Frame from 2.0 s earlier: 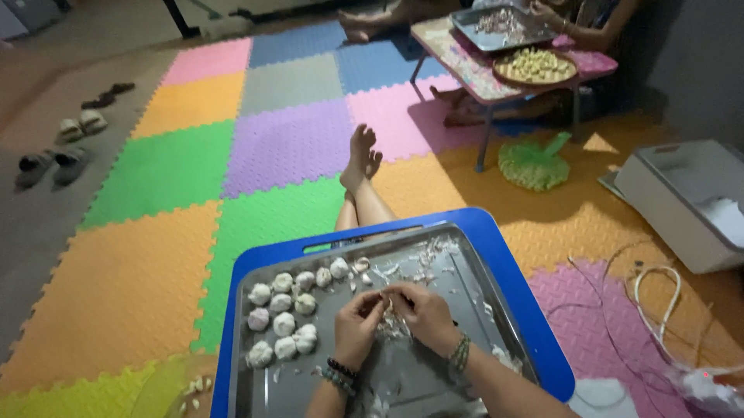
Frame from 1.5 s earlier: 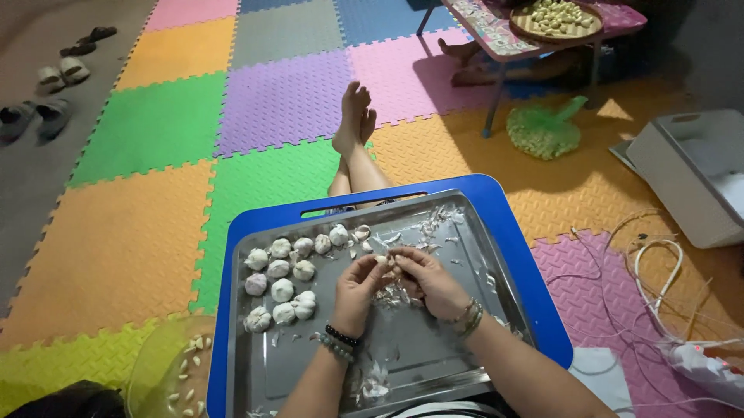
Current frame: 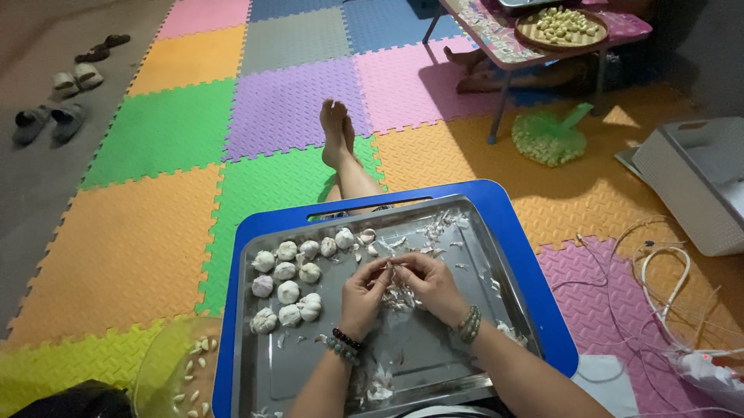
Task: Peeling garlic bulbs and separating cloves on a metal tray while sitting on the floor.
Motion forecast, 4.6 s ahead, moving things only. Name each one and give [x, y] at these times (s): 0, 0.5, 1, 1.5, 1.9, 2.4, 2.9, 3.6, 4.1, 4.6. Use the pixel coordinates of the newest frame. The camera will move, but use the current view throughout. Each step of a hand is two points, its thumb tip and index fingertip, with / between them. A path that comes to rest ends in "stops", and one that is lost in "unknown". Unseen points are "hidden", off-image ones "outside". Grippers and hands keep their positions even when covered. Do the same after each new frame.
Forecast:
garlic clove: [389, 265] [391, 263] [386, 258] [373, 255] [382, 257] stops
small black-handled knife: hidden hidden [408, 274] [418, 257] [408, 265] hidden hidden hidden [408, 260] [400, 259]
left hand: [393, 271]/[391, 260] [396, 270]/[396, 259] [383, 264]/[391, 256] [367, 261]/[374, 252] [379, 263]/[385, 252] [377, 263]/[383, 255] [385, 265]/[386, 255] [387, 266]/[383, 258] [378, 261]/[378, 252] [380, 262]/[381, 251]
right hand: [397, 269]/[391, 260] [401, 266]/[393, 260] [406, 261]/[396, 254] [420, 247]/[412, 239] [398, 270]/[390, 255] [403, 266]/[394, 255] [393, 266]/[385, 252] [393, 265]/[382, 257] [409, 248]/[403, 240] [391, 263]/[385, 249]

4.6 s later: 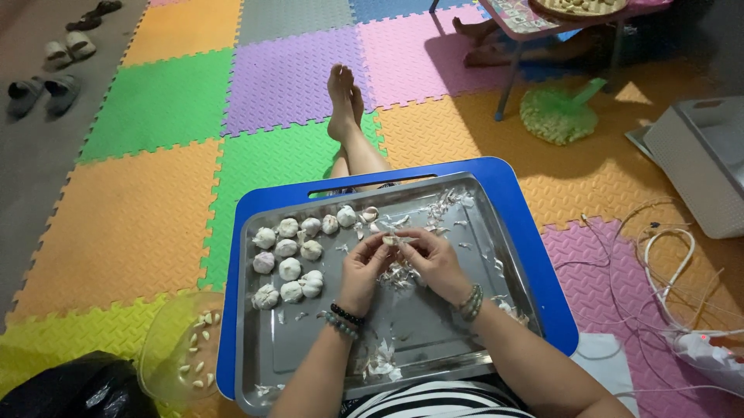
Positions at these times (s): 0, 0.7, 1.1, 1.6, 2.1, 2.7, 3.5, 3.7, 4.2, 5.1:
left hand: [387, 244]/[388, 234] [397, 251]/[395, 239] [401, 249]/[397, 240] [390, 248]/[388, 237] [391, 246]/[391, 236] [400, 248]/[401, 238] [388, 244]/[391, 232] stops
right hand: [399, 246]/[393, 232] [402, 251]/[393, 243] [404, 247]/[395, 240] [422, 233]/[415, 227] [404, 247]/[398, 234] [407, 249]/[398, 239] [414, 245]/[405, 228] [409, 250]/[399, 236] stops

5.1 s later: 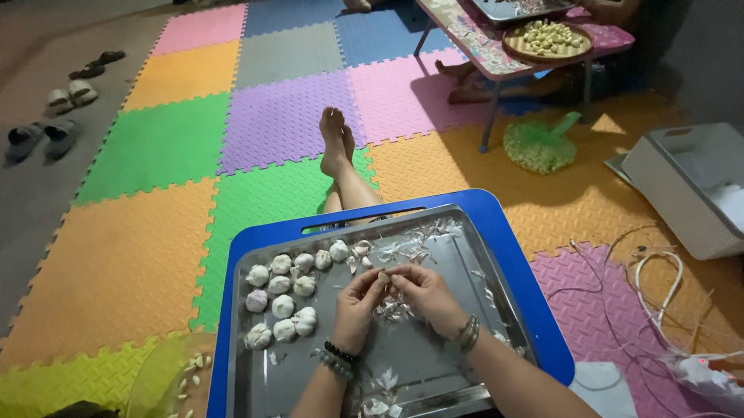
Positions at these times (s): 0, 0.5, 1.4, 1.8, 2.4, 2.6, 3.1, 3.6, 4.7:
left hand: [381, 284]/[384, 271] [380, 278]/[382, 269] [377, 278]/[377, 271] [368, 276]/[368, 274] [374, 276]/[372, 270] [375, 278]/[373, 269] [382, 284]/[378, 274] [383, 284]/[379, 276] [377, 280]/[369, 267]

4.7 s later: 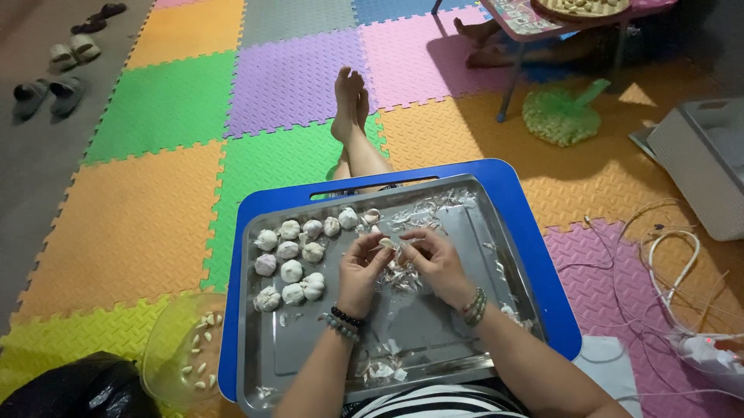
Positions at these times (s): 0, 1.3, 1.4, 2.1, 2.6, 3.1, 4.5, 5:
small black-handled knife: [408, 244] hidden hidden [417, 256] [405, 246] hidden [408, 246] [422, 238]
right hand: [400, 247]/[399, 237] [399, 253]/[393, 244] [398, 253]/[392, 244] [414, 236]/[408, 229] [395, 250]/[394, 239] [398, 254]/[391, 244] [403, 249]/[397, 242] [416, 239]/[411, 233]

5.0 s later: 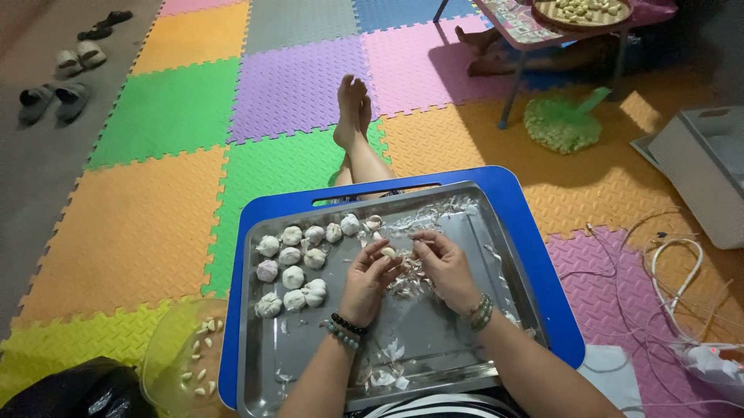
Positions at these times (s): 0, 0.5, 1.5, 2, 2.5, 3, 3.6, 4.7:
small black-handled knife: [423, 243] [422, 245] [449, 279] [451, 282] [396, 266] [401, 263] hidden [451, 278]
left hand: [389, 258]/[387, 242] [377, 259]/[379, 242] [185, 296]/[172, 283] [368, 268]/[378, 249] [386, 282]/[385, 266] [385, 262]/[380, 253] [389, 262]/[381, 257] [385, 273]/[381, 269]
right hand: [418, 244]/[413, 237] [411, 249]/[412, 244] [393, 280]/[383, 272] [391, 282]/[392, 272] [394, 274]/[398, 273] [401, 255]/[392, 247] [394, 262]/[386, 254] [389, 266]/[385, 261]

